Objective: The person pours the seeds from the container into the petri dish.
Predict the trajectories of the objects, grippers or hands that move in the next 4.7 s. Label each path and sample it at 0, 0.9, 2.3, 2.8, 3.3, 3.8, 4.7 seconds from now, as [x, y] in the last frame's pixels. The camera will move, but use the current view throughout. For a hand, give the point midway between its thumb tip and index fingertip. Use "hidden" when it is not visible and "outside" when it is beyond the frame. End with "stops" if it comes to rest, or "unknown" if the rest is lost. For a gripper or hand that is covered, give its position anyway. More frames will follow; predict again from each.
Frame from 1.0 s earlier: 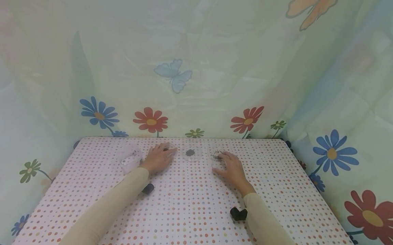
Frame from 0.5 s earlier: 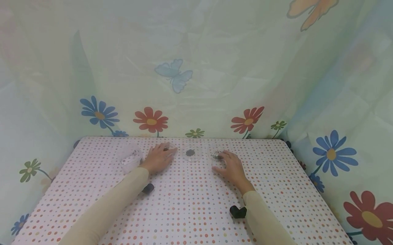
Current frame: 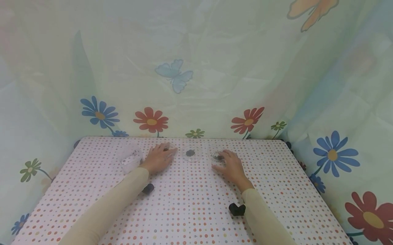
right hand: [225, 160] [224, 158] [222, 154] [222, 154] [222, 153] [221, 150] [222, 149]

